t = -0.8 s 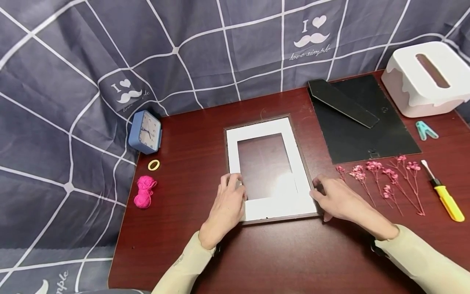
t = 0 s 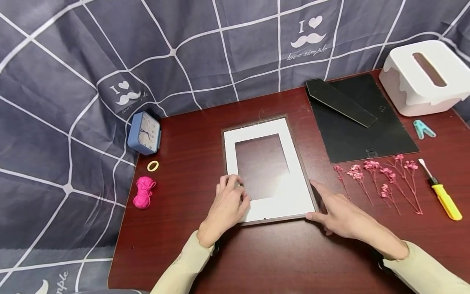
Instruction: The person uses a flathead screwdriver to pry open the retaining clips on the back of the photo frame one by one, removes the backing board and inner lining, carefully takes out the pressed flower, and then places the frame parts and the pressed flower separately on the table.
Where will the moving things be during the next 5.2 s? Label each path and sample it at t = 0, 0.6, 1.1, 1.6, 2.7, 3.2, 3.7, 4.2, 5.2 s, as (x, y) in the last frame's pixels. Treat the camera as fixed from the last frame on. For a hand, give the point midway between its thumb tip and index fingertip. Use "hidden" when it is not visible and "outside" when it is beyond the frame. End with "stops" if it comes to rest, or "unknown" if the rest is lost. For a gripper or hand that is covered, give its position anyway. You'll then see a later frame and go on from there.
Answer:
white rectangular mat board: (264, 168) (263, 167) (229, 144) (183, 146) (189, 150) stops
brown wooden photo frame: (266, 169) (266, 169) (266, 169) (266, 169) (266, 169) (266, 169) (266, 169) (266, 177) (274, 185)
clear plastic sheet: (266, 169) (266, 169) (266, 169) (266, 169) (266, 169) (266, 169) (266, 169) (267, 176) (273, 182)
left hand: (248, 200) (235, 181) (205, 188) (161, 177) (167, 184) (178, 180) (229, 200) (237, 203) (239, 205)
right hand: (309, 198) (310, 197) (310, 198) (310, 199) (310, 199) (308, 196) (311, 200) (317, 204) (324, 214)

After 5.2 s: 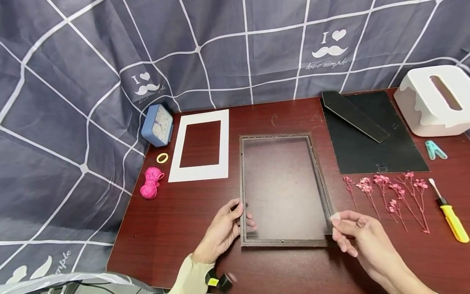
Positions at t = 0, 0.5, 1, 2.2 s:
brown wooden photo frame: (283, 189) (285, 190) (281, 193) (275, 218)
clear plastic sheet: (282, 185) (286, 187) (312, 154) (285, 129)
left hand: (248, 204) (250, 206) (250, 213) (237, 233)
right hand: (333, 221) (342, 221) (376, 188) (323, 98)

